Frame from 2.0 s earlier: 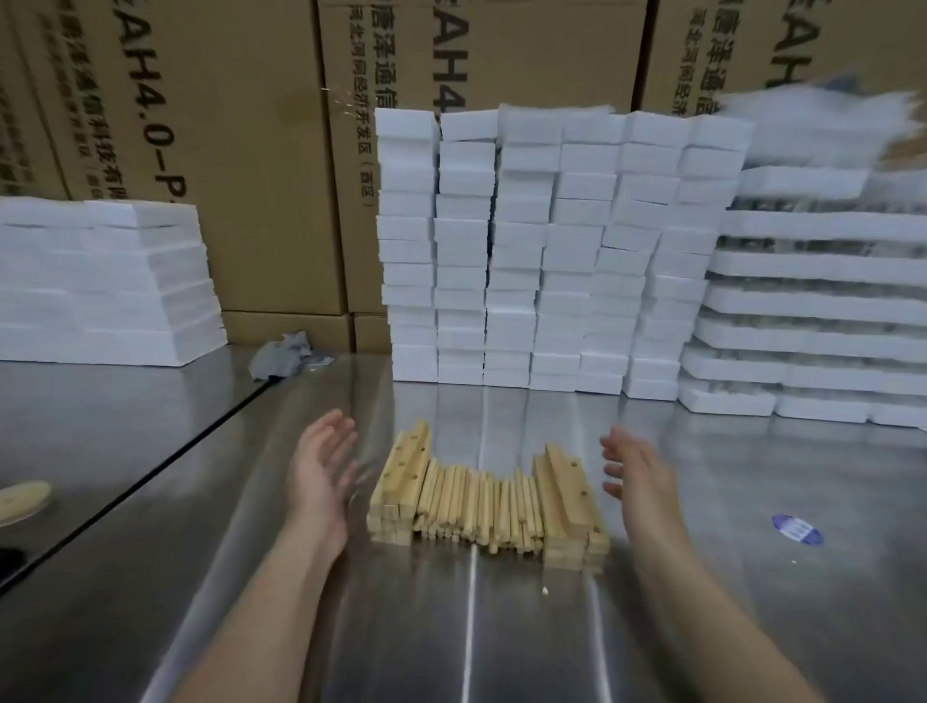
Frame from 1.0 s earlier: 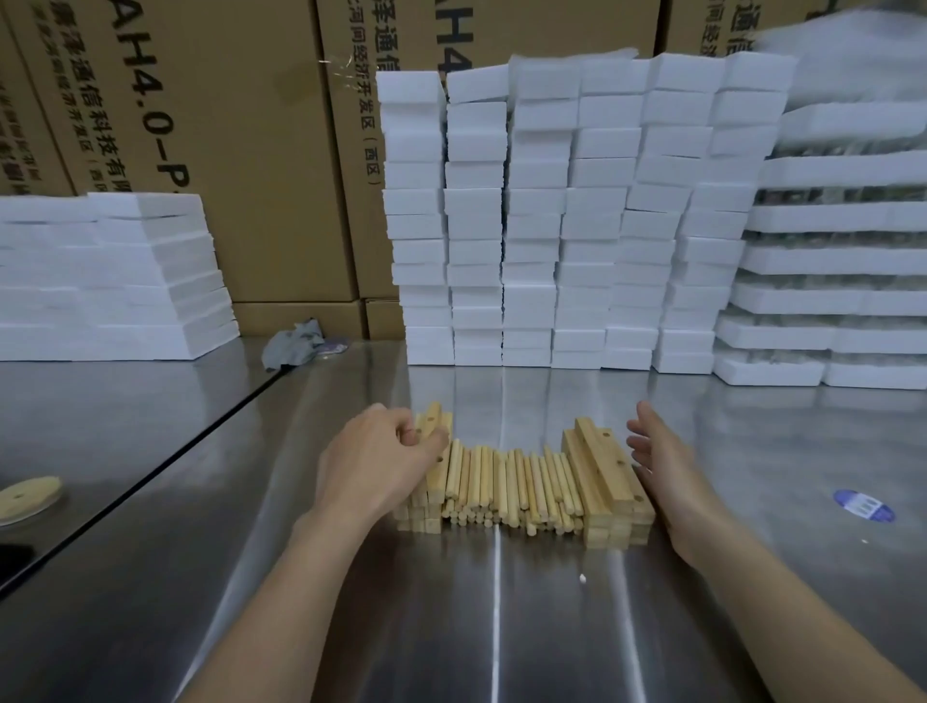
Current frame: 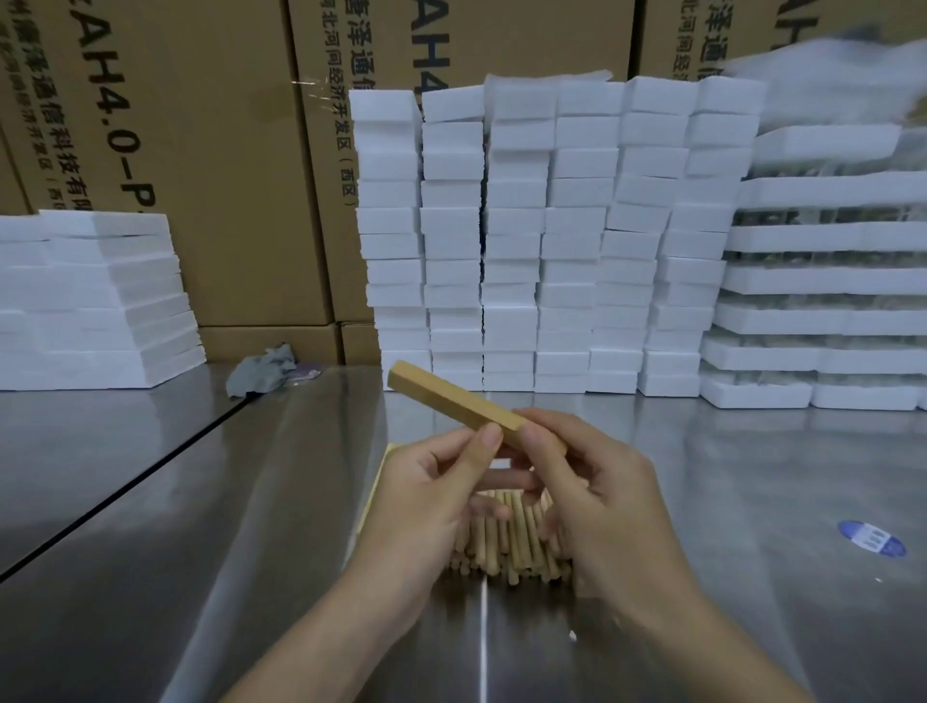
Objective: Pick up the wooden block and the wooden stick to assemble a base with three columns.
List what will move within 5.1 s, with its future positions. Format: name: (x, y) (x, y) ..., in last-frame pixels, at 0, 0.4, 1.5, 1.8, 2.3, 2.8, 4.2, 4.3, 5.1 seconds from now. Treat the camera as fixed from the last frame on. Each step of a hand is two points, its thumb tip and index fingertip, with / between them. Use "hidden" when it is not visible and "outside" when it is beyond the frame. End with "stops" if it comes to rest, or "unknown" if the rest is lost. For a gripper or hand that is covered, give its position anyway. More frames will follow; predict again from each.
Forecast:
wooden block with three holes: (471, 409) (495, 412) (413, 427) (445, 461) (405, 505) (406, 505) (452, 514) (454, 517) (446, 458)
round wooden stick: hidden hidden hidden (542, 412) (516, 425) (518, 422) (530, 459) (532, 460) (520, 463)
left hand: (493, 423)/(526, 423) (454, 416)/(443, 385) (372, 381)/(398, 377) (411, 401)/(444, 401) (465, 433)/(467, 439) (459, 432)/(464, 437) (466, 429)/(498, 399) (470, 435)/(507, 409) (483, 429)/(485, 461)
right hand: (527, 428)/(510, 417) (538, 437)/(546, 404) (487, 543)/(488, 530) (597, 411)/(585, 397) (559, 431)/(557, 414) (563, 423)/(558, 415) (519, 441)/(530, 462) (525, 441)/(531, 471) (529, 459)/(534, 480)

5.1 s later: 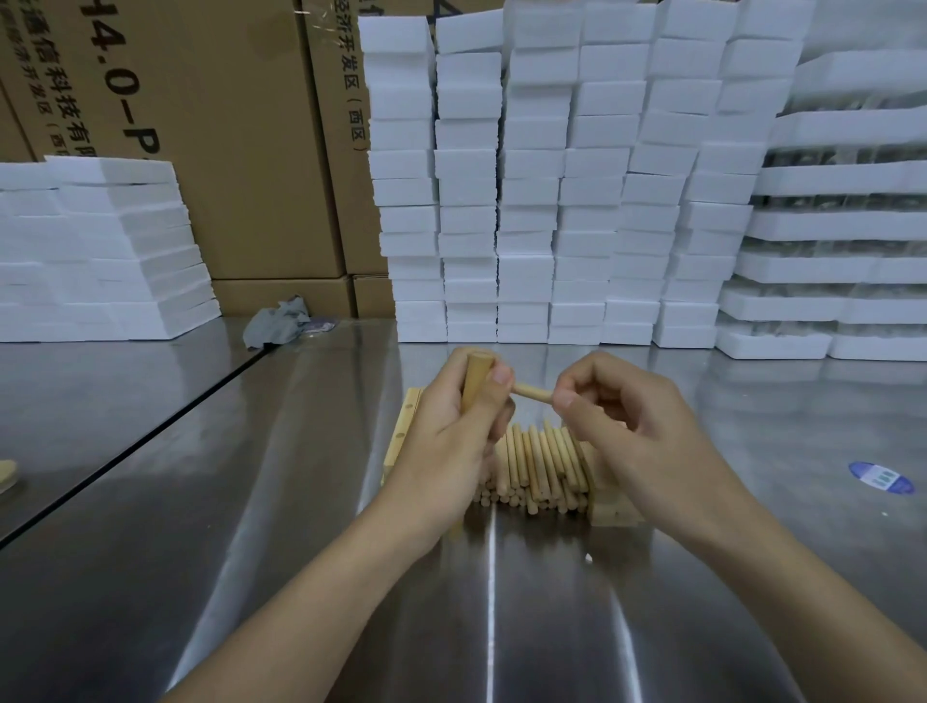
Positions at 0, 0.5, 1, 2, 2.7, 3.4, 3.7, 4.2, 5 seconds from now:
wooden block with three holes: (472, 391) (461, 452) (459, 457) (412, 434) (439, 451) (427, 444) (440, 447) (432, 435) (425, 416)
round wooden stick: (545, 396) (533, 385) (538, 394) (401, 322) (431, 334) (425, 331) (466, 337) (473, 342) (500, 359)
round wooden stick: hidden hidden hidden hidden (514, 373) (534, 365) (489, 407) (487, 418) (489, 434)
left hand: (509, 363)/(510, 394) (492, 361)/(490, 399) (495, 362)/(481, 406) (387, 331)/(417, 370) (423, 339)/(451, 379) (410, 337)/(436, 372) (428, 337)/(453, 364) (420, 328)/(456, 345) (445, 321)/(460, 357)
right hand: (554, 392)/(559, 412) (556, 388)/(573, 430) (563, 367)/(606, 446) (494, 494)/(488, 474) (554, 372)/(558, 362) (571, 369)/(580, 359) (528, 395)/(531, 387) (521, 416)/(526, 410) (510, 426)/(546, 488)

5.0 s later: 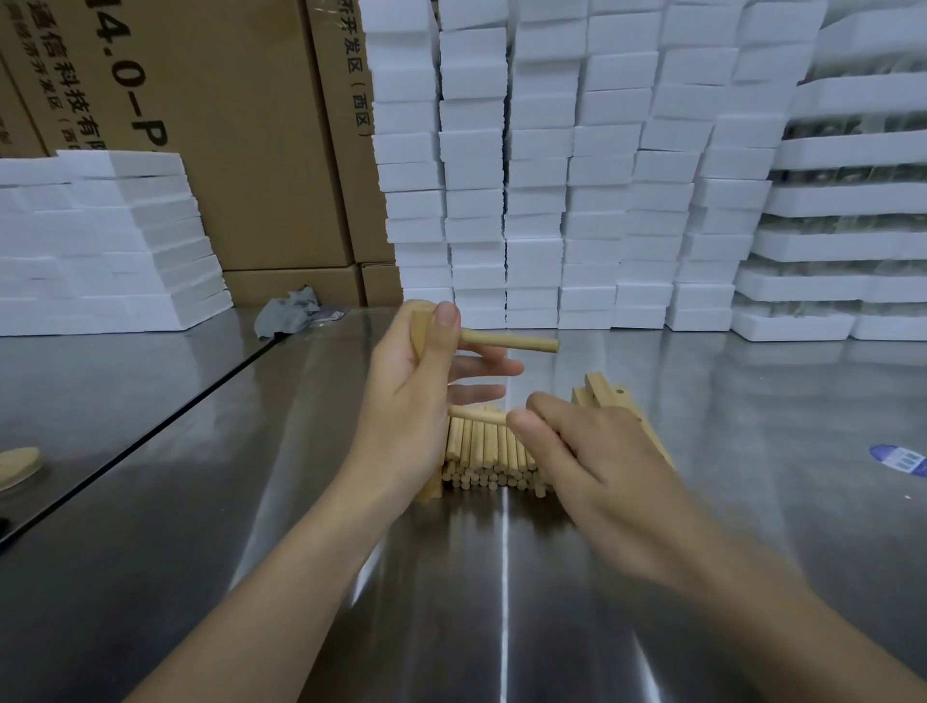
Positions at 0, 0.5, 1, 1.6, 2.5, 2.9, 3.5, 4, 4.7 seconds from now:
wooden block with three holes: (429, 399) (462, 371) (466, 388) (422, 419) (421, 413) (422, 415) (425, 417) (424, 414) (474, 405)
round wooden stick: (504, 341) (543, 376) (551, 388) (444, 313) (430, 314) (437, 314) (444, 312) (440, 312) (493, 296)
round wooden stick: (492, 416) (493, 427) (479, 402) (464, 377) (458, 368) (460, 372) (465, 372) (463, 371) (508, 354)
round wooden stick: hidden hidden hidden hidden hidden hidden (552, 461) (570, 341) (552, 340)
left hand: (448, 303)/(463, 339) (494, 331)/(496, 368) (508, 341)/(504, 380) (399, 312)/(420, 335) (394, 320)/(411, 339) (393, 316)/(407, 340) (400, 311)/(410, 339) (402, 313)/(416, 338) (475, 301)/(486, 324)
right hand: (514, 408)/(552, 470) (492, 428)/(520, 484) (484, 425)/(496, 482) (604, 348)/(560, 369) (484, 477)/(491, 432) (530, 506)/(526, 425) (538, 476)/(523, 438) (609, 330)/(589, 328) (575, 349)/(587, 339)

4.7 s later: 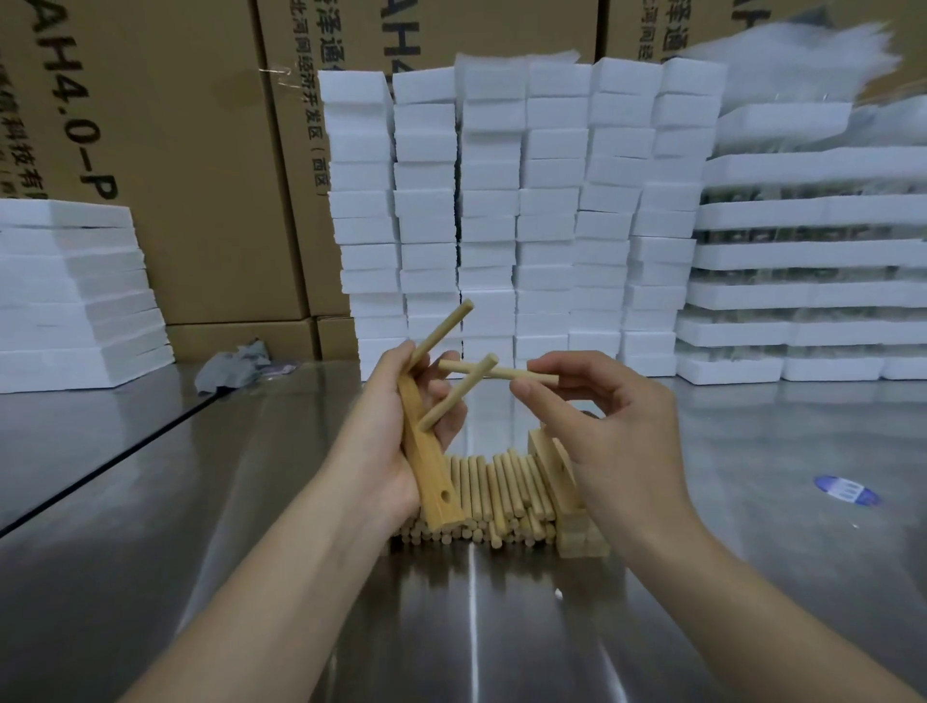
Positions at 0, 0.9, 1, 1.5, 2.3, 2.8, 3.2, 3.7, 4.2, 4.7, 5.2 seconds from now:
wooden block with three holes: (423, 446) (419, 464) (412, 459) (359, 453) (380, 492) (385, 496) (403, 497) (423, 498) (376, 483) (373, 311) (398, 278)
round wooden stick: (440, 332) (445, 340) (437, 336) (383, 335) (434, 343) (434, 338) (452, 334) (479, 323) (425, 325) (397, 316) (380, 294)
round wooden stick: (458, 391) (464, 404) (458, 400) (415, 390) (457, 413) (458, 410) (475, 410) (499, 408) (465, 391) (458, 338) (426, 294)
round wooden stick: (500, 373) (477, 380) (479, 382) (458, 471) (472, 496) (483, 492) (496, 496) (515, 490) (498, 466) (528, 360) (475, 294)
left hand: (423, 338)/(433, 360) (421, 347)/(439, 362) (412, 344)/(429, 362) (351, 346)/(370, 357) (386, 345)/(402, 366) (385, 342)/(401, 365) (396, 333)/(409, 361) (412, 317)/(420, 359) (367, 340)/(384, 364) (377, 334)/(402, 351) (384, 338)/(379, 324)
right hand: (522, 381)/(534, 370) (500, 405)/(497, 392) (505, 398)/(490, 386) (488, 451)/(470, 454) (473, 471)/(512, 521) (465, 487)/(491, 509) (457, 501)/(492, 515) (457, 502)/(495, 522) (466, 463)/(477, 453) (487, 417)/(511, 460) (468, 336)/(469, 351)

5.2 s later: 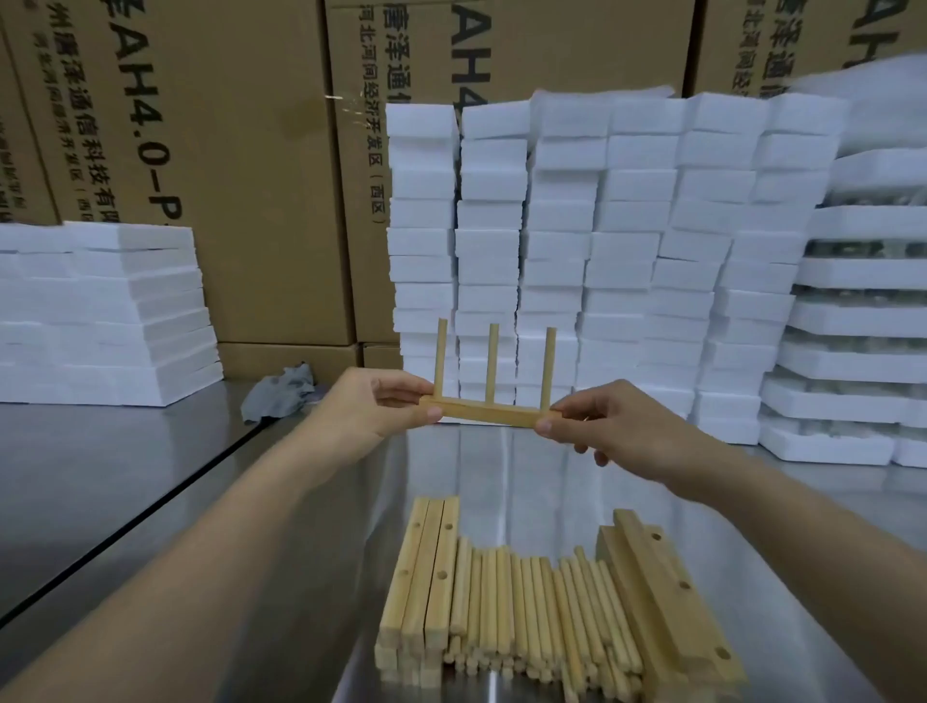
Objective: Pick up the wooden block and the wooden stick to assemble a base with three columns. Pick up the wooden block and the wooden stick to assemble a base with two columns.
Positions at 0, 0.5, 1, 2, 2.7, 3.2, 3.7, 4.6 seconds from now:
wooden block with three holes: (490, 413) (432, 441) (439, 436) (449, 494) stops
round wooden stick: (440, 358) (392, 410) (400, 404) (408, 415) stops
round wooden stick: (492, 364) (429, 412) (430, 407) (440, 420) stops
round wooden stick: (549, 370) (465, 413) (463, 412) (474, 422) stops
wooden block with holes on several sides: (663, 583) (663, 583) (663, 583) (663, 583) (658, 468) (589, 516) (620, 540) (605, 524)
left hand: (444, 414)/(437, 390) (399, 447)/(397, 435) (391, 429)/(380, 410) (394, 491)/(412, 511) (383, 451)/(399, 455) (543, 526)/(535, 446) (560, 571)/(539, 521) (516, 533)/(523, 501)
right hand: (539, 420)/(539, 434) (580, 462)/(575, 461) (589, 459)/(588, 471) (691, 514)/(689, 554) (682, 487)/(637, 530) (649, 509)/(611, 582) (700, 567)/(674, 537) (696, 574)/(691, 544)

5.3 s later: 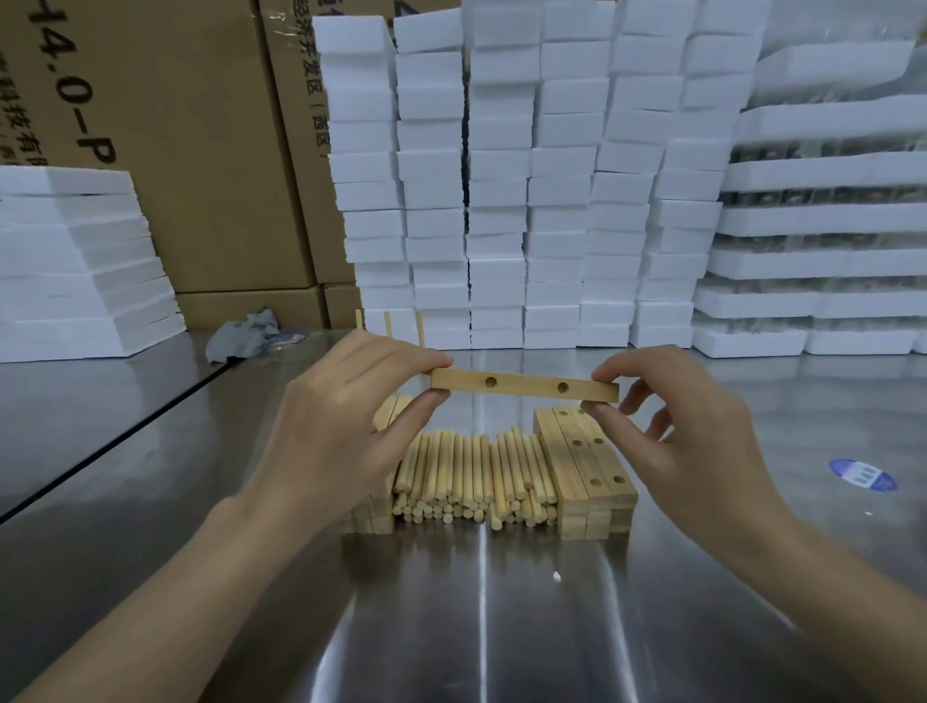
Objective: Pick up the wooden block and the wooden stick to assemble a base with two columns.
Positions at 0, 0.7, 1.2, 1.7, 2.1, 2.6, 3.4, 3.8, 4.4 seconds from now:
wooden block with holes on several sides: (524, 386) (508, 349) (425, 367) (432, 372) (421, 387) (430, 404) stops
round wooden stick: hidden hidden hidden hidden (518, 456) (529, 382) stops
left hand: (433, 388)/(437, 357) (446, 347)/(424, 300) (403, 341)/(402, 311) (406, 342)/(422, 329) (407, 352)/(440, 346) (469, 378)/(472, 383) (469, 390)/(475, 383) (473, 395)/(479, 409) (481, 408)/(478, 393)
right hand: (591, 409)/(593, 384) (595, 386)/(588, 366) (518, 491)/(502, 451) (510, 518)/(489, 513) (525, 457)/(515, 449) (575, 398)/(579, 382) (590, 382)/(583, 364) (586, 380)/(575, 360) (588, 384)/(577, 355)

